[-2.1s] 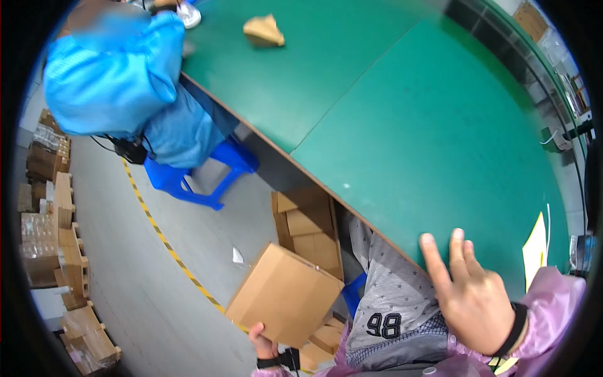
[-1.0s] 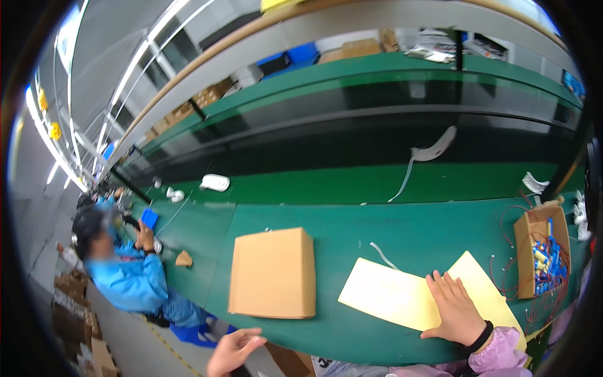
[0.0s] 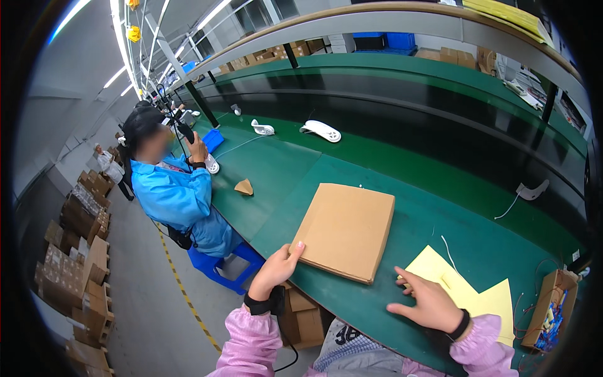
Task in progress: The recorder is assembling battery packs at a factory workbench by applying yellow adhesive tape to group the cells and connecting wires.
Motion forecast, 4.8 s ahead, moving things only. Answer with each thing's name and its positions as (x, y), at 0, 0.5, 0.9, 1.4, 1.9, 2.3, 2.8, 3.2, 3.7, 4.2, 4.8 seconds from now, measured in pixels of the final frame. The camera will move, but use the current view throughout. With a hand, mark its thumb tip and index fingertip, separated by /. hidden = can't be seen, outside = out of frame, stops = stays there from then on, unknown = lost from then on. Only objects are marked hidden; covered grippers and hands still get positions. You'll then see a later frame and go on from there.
lidded cardboard box of batteries: (345, 231) (355, 230) (348, 229) (348, 222) (344, 224) (342, 226) (359, 229) (340, 228) (342, 227) (340, 225) (326, 223)
left hand: (302, 244)/(297, 252) (357, 277)/(359, 253) (358, 274)/(362, 268) (384, 283)/(381, 276) (375, 280)/(375, 275) (365, 286)/(367, 279) (359, 281)/(365, 270) (248, 212)/(210, 206) (287, 227)/(275, 200) (351, 261)/(375, 243) (350, 262)/(354, 251)
right hand: (389, 312)/(400, 273) (389, 289)/(399, 283) (384, 283)/(394, 271) (389, 272)/(397, 245) (389, 256)/(380, 263) (381, 266)/(375, 270) (410, 253)/(405, 241) (395, 322)/(388, 296) (429, 301)/(423, 279) (460, 286)/(455, 264) (459, 289)/(459, 269)

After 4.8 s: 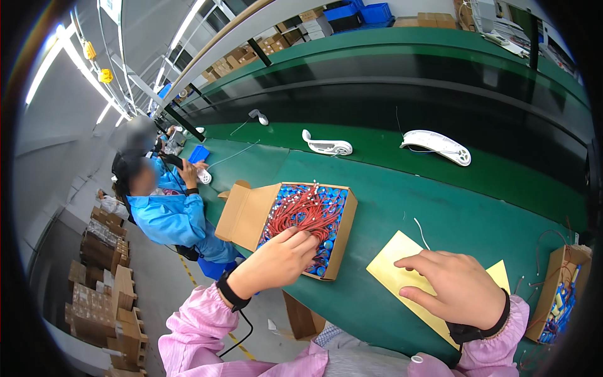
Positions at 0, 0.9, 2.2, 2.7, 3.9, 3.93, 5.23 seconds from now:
bunch of blue batteries with red wires: hidden (308, 257) (421, 259) (427, 261) (478, 246) (477, 248) (478, 242)
left hand: (308, 263)/(311, 251) (299, 265)/(294, 259) (342, 241)/(334, 209) (316, 235)/(305, 218) (327, 245)/(324, 227) (333, 245)/(330, 228) (360, 258)/(369, 246)
right hand: (406, 292)/(409, 268) (313, 268)/(315, 263) (453, 202)/(441, 228) (473, 216)/(456, 230) (532, 213)/(513, 210) (530, 214)/(511, 212) (527, 202)/(512, 208)

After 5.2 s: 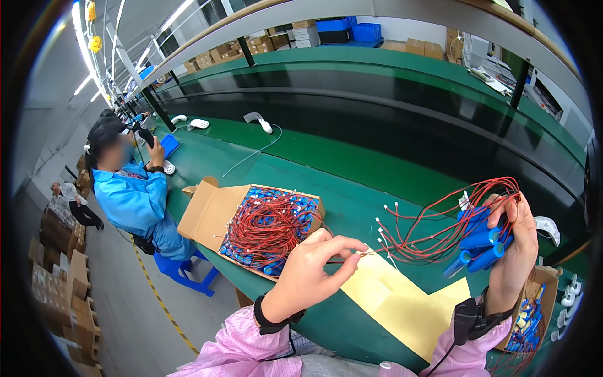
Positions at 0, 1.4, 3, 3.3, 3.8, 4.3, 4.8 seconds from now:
yellow adhesive tape sheet: (394, 300) (394, 300) (394, 300) (397, 299) (395, 296) (418, 295) (418, 295)
bunch of blue batteries with red wires: (481, 238) (474, 238) (462, 304) (465, 294) stops
small yellow tape piece: hidden hidden hidden hidden hidden (480, 269) (482, 321)
left hand: (352, 258)/(362, 246) (351, 270)/(355, 264) (365, 312)/(372, 284) (368, 309)/(371, 283) (367, 310)/(378, 285) (373, 303)/(378, 285) (445, 320)/(454, 308)
right hand: (520, 204)/(507, 210) (514, 191)/(499, 210) (479, 276)/(472, 281) (434, 283)/(443, 273) (404, 265)/(406, 265) (494, 279)/(494, 257) (487, 334)/(502, 305)

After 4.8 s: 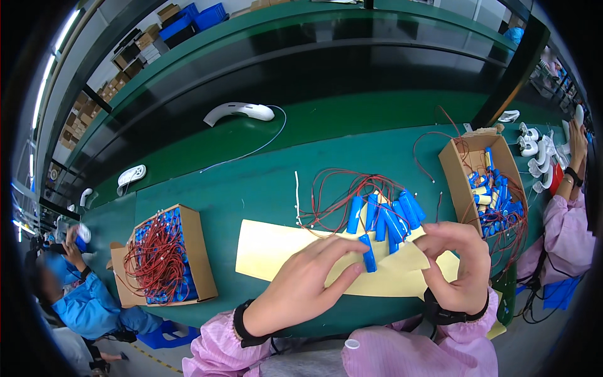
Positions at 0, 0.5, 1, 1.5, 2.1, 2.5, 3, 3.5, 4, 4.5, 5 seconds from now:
blue battery with red wire: (367, 254) (367, 254) (367, 254) (371, 244) (331, 239) (330, 240) (325, 240) (318, 234) (365, 273) (387, 284) (515, 187)
small yellow tape piece: (407, 254) (392, 312) (409, 283) (421, 247) (346, 237) (350, 236) (348, 240) (388, 222) (396, 207) (525, 199) (562, 132)
left hand: (360, 270)/(365, 250) (380, 245)/(394, 197) (293, 177)/(307, 169) (380, 261)/(357, 257) (331, 247)/(337, 232) (325, 246)/(333, 232) (329, 254)/(332, 246) (318, 243)/(331, 230) (364, 288)/(361, 273) (361, 301)/(369, 282) (306, 276)/(310, 266)
right hand: (429, 263)/(423, 228) (410, 312)/(398, 279) (407, 283)/(410, 253) (429, 261)/(446, 222) (357, 268)/(360, 232) (353, 270)/(355, 233) (345, 279)/(348, 238) (370, 261)/(379, 224) (376, 263)/(380, 251) (469, 275)/(475, 246) (552, 164)/(554, 164)

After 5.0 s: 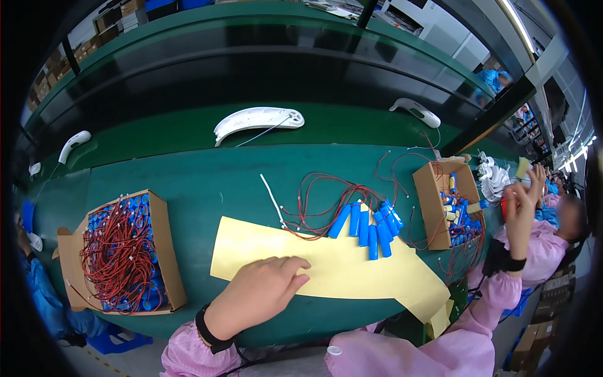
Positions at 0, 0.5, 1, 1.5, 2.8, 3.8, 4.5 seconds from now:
blue battery with red wire: (339, 221) (339, 221) (339, 221) (339, 221) (267, 251) (307, 256) (315, 263)
small yellow tape piece: (523, 168) (364, 176) (374, 161) (353, 163) (374, 197) (320, 249) hidden
left hand: (305, 278)/(304, 267) (289, 265)/(285, 259) (293, 267)/(289, 260) (296, 271)/(293, 263) (274, 235)/(291, 238) (306, 254)/(301, 241) (315, 263)/(322, 259)
right hand: (511, 190)/(512, 191) (348, 242)/(365, 215) (338, 234)/(361, 199) (331, 230)/(348, 200) (377, 202)/(390, 197) (321, 249)/(341, 237) (329, 233)/(348, 204)

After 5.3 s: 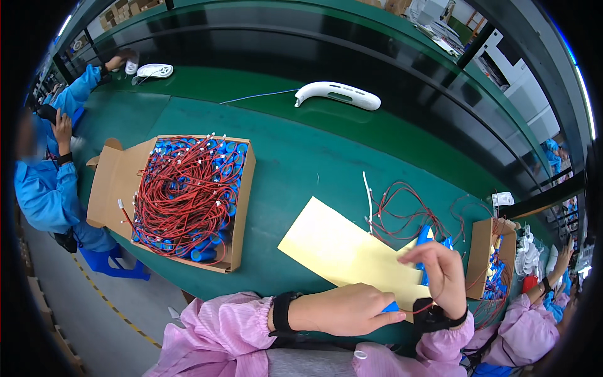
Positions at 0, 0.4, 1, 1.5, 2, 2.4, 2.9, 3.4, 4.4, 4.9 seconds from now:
yellow adhesive tape sheet: (349, 254) (349, 254) (349, 254) (349, 254) (349, 254) (349, 254) (349, 254) (362, 264) (355, 258) (358, 262)
bunch of blue batteries with red wires: (432, 245) (432, 245) (432, 245) (432, 245) (432, 245) (446, 252) (436, 256) stops
blue battery with red wire: (388, 307) (391, 291) (399, 323) (508, 283) hidden hidden hidden hidden hidden hidden
small yellow tape piece: hidden hidden (410, 328) (507, 283) hidden hidden hidden hidden hidden hidden
thin white backing strip: (368, 199) (368, 199) (368, 199) (368, 199) (368, 199) (368, 199) (368, 199) (368, 199) (340, 209) hidden
left hand: (403, 318)/(372, 311) (396, 308)/(379, 287) (387, 335)/(399, 319) (369, 297)/(367, 287) (363, 264)/(376, 236) (355, 259)/(367, 233) (356, 260)/(368, 231) (358, 257)/(367, 225) (326, 226)/(330, 191) (343, 222)/(344, 216)
right hand: (422, 250)/(408, 257) (401, 215)/(384, 214) (534, 288)/(516, 310) (550, 268)/(541, 269) (418, 254)/(428, 222) (385, 232)/(390, 233) (425, 207)/(432, 191) (365, 305)/(389, 246) stops

